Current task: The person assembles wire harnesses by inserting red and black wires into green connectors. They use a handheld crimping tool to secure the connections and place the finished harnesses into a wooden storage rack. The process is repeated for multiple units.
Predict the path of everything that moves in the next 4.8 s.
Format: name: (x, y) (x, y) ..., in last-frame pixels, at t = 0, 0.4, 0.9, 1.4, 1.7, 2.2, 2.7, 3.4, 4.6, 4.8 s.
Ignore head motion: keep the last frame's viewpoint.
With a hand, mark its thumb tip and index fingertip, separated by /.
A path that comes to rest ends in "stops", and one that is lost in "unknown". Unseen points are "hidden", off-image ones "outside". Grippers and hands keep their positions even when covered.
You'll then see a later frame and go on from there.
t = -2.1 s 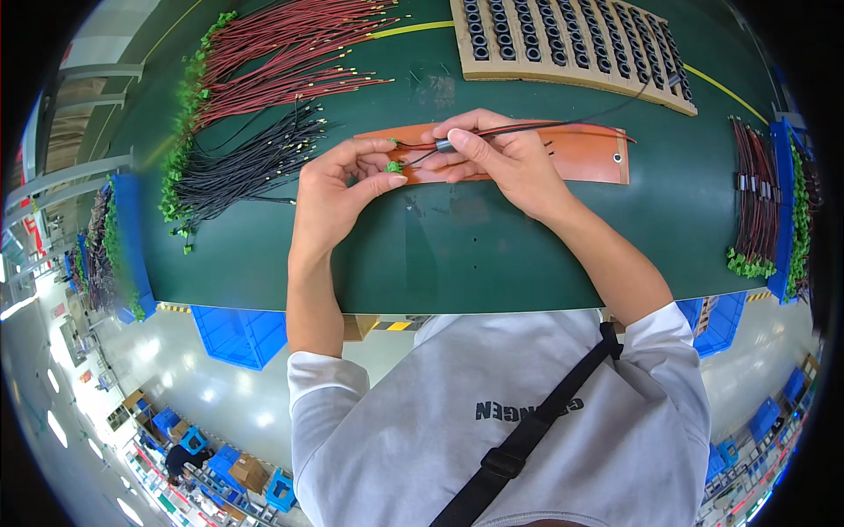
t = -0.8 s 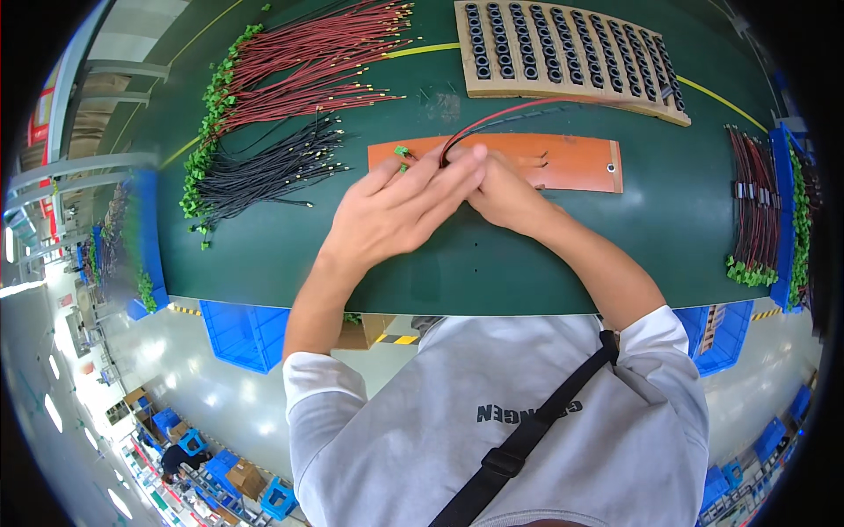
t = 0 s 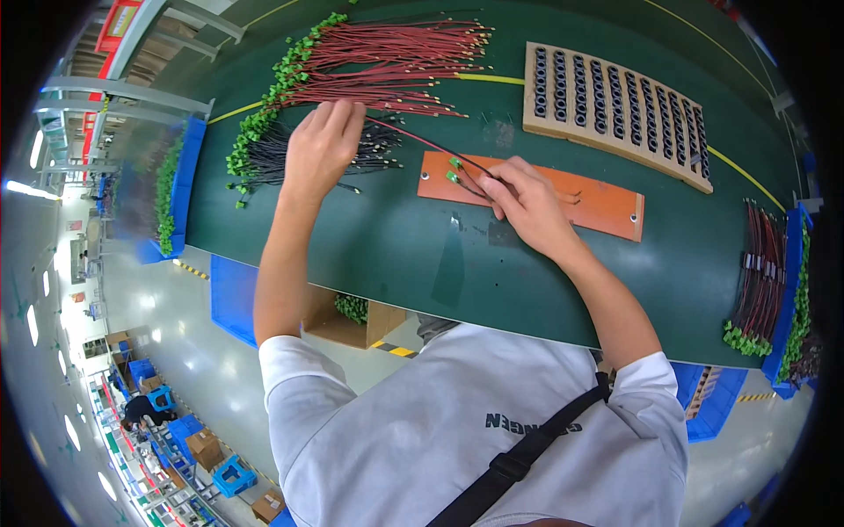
red and black wire harness with ferrite core and green connectors: (483, 173) (496, 179) (496, 179) (496, 177) (496, 180) (499, 176) (499, 173) (499, 166) (533, 175) (531, 175)
left hand: (348, 128)/(354, 107) (456, 177)/(453, 171) (460, 179)/(455, 172) (473, 200)/(469, 200) (483, 203)/(482, 205) (485, 193)/(474, 193) (480, 196)/(461, 204) (493, 181)/(482, 170) (558, 188)/(557, 185) (558, 182)/(558, 187)
right hand: (488, 179)/(487, 184) (500, 159)/(490, 173) (500, 155)/(491, 170) (500, 156)/(493, 169) (499, 158)/(506, 163) (503, 156)/(514, 161) (503, 153)/(515, 161) (515, 156)/(507, 158) (592, 184)/(589, 180) (600, 181)/(590, 181)

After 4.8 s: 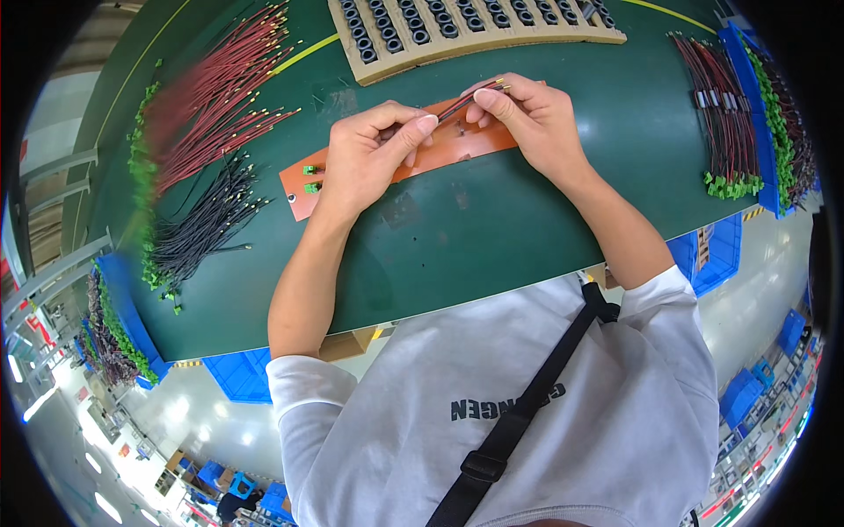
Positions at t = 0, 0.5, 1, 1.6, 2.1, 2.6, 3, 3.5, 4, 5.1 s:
red and black wire harness with ferrite core and green connectors: (393, 132) (392, 133) (392, 135) (393, 137) (393, 136) (394, 138) (385, 156) (385, 150) (393, 149) (430, 132)
left hand: (428, 121)/(433, 125) (426, 119)/(430, 121) (427, 119)/(431, 120) (427, 117)/(428, 122) (428, 119)/(429, 122) (430, 120)/(432, 124) (378, 93)/(388, 92) (367, 163)/(367, 155) (381, 155)/(375, 158) (426, 139)/(432, 129)
right hand: (475, 93)/(466, 98) (475, 89)/(472, 107) (475, 91)/(473, 108) (473, 90)/(475, 111) (471, 94)/(476, 109) (470, 95)/(475, 110) (487, 113)/(509, 122) (489, 116)/(508, 124) (470, 124)/(489, 130) (479, 119)/(503, 129)

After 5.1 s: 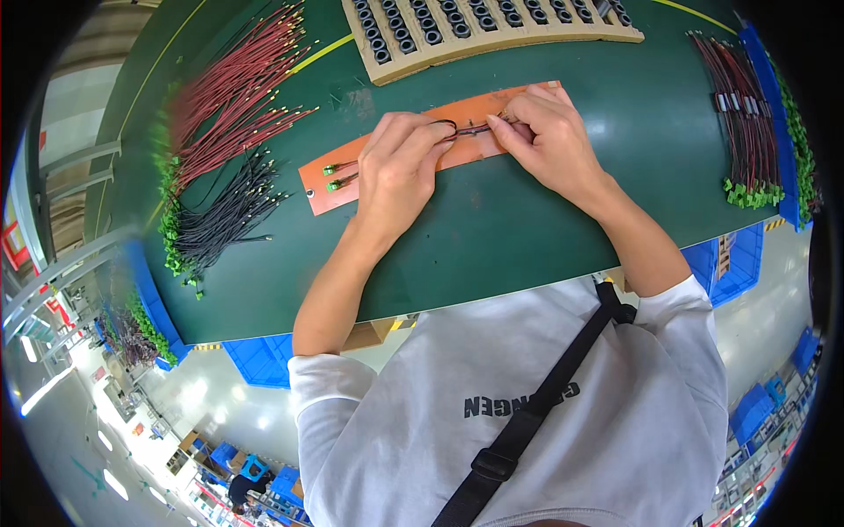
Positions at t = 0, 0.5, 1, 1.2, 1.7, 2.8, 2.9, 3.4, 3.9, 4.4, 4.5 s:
red and black wire harness with ferrite core and green connectors: (446, 132) (457, 132) (459, 131) (467, 132) (519, 113) (455, 134) (455, 134) (469, 130) (524, 113) (456, 133) (468, 125)
left hand: (441, 139)/(448, 128) (453, 137)/(440, 114) (462, 137)/(449, 109) (494, 109)/(493, 98) (517, 120)/(513, 119) (516, 106)/(508, 115) (516, 105)/(510, 114) (512, 109)/(506, 115) (518, 116)/(509, 127) (474, 95)/(476, 100) (460, 118)/(463, 115)
right hand: (494, 120)/(518, 130) (507, 117)/(529, 126) (533, 102)/(555, 115) (535, 102)/(551, 116) (531, 106)/(549, 118) (521, 99)/(533, 100) (523, 98)/(535, 100) (521, 96)/(531, 98) (530, 92)/(534, 105) (530, 91)/(538, 103) (532, 92)/(541, 100)

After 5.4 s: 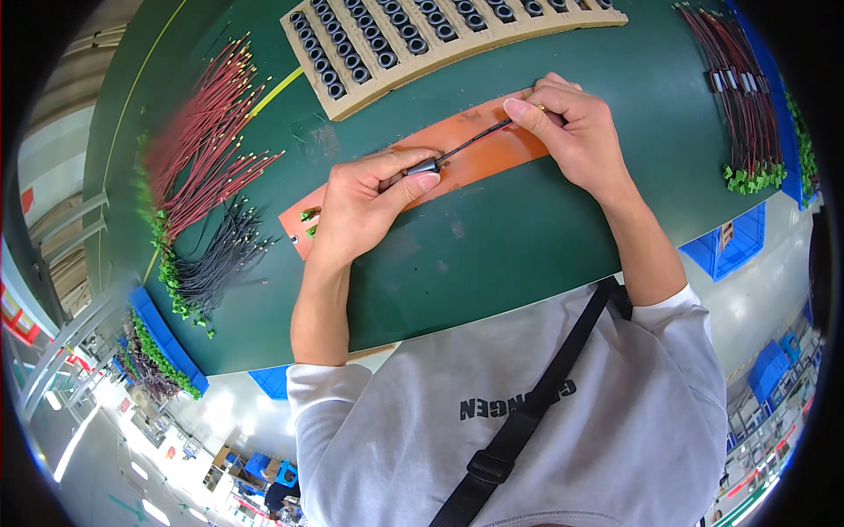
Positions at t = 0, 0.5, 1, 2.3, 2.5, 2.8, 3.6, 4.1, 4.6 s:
red and black wire harness with ferrite core and green connectors: (422, 167) (406, 175) (401, 185) (406, 187) (396, 181) (396, 185) (401, 191) (403, 190) (639, 88)
left hand: (432, 177)/(435, 152) (420, 169)/(426, 144) (419, 170)/(428, 146) (420, 171)/(427, 142) (408, 165)/(420, 135) (409, 164)/(423, 135) (425, 168)/(435, 139) (428, 171)/(431, 146) (427, 250)/(401, 276)
right hand: (505, 106)/(518, 115) (454, 138)/(450, 128) (449, 119)/(434, 132) (493, 81)/(466, 96) (494, 81)/(472, 94) (500, 89)/(477, 105) (483, 94)/(450, 108) (489, 91)/(461, 116) (612, 40)/(559, 34)

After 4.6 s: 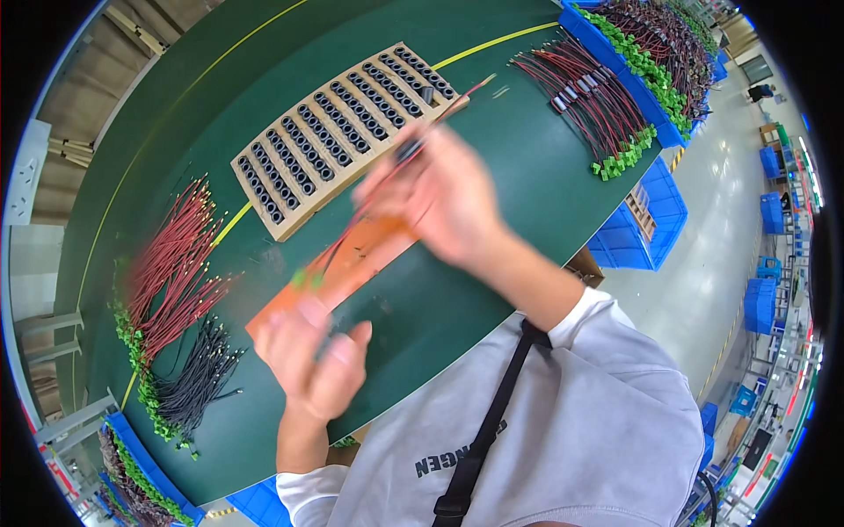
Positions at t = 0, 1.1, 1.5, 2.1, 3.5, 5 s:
red and black wire harness with ferrite core and green connectors: (407, 150) (558, 106) (546, 106) stops
dark gray cylindrical ferrite core: hidden hidden hidden (387, 148) (387, 169) (360, 223)
pair of red and black wires with green connectors: hidden hidden hidden hidden (79, 359) (307, 296)
left hand: (358, 316)/(334, 317) (404, 298)/(410, 289) (406, 303)/(411, 287) (193, 312)/(188, 302) (68, 365)/(64, 358) (337, 266)/(329, 245)
right hand: (434, 126)/(400, 139) (568, 118)/(586, 121) (443, 94)/(446, 79) (393, 153)/(392, 136) (387, 177)/(380, 161) (367, 227)/(345, 204)

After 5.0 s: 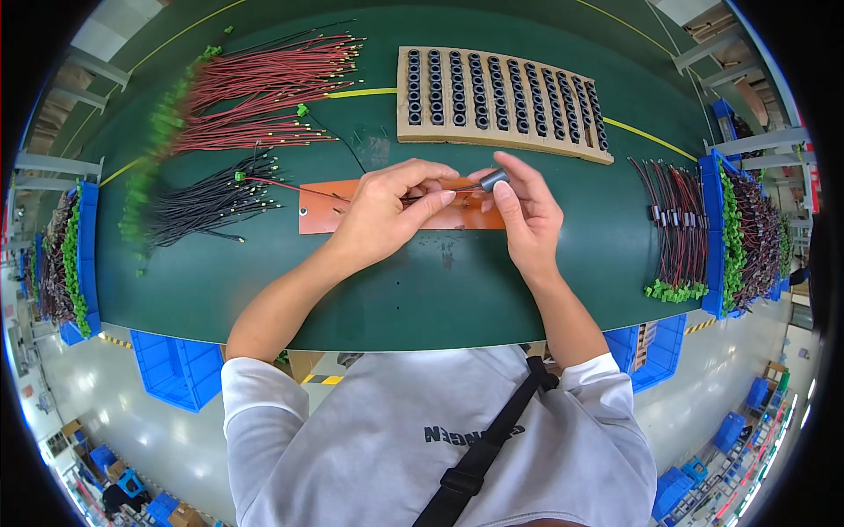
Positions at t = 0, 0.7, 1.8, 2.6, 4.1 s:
dark gray cylindrical ferrite core: (493, 179) (473, 193) (452, 190) (417, 194) (411, 191)
pair of red and black wires with green connectors: (396, 199) (393, 204) (482, 185) (395, 198) (391, 194)
left hand: (446, 196)/(451, 175) (457, 205)/(461, 163) (390, 205)/(397, 197) (317, 212)/(325, 195) (330, 214)/(328, 202)
right hand: (497, 187)/(493, 156) (494, 188)/(469, 168) (475, 186)/(440, 171) (438, 183)/(405, 179) (428, 181)/(400, 180)

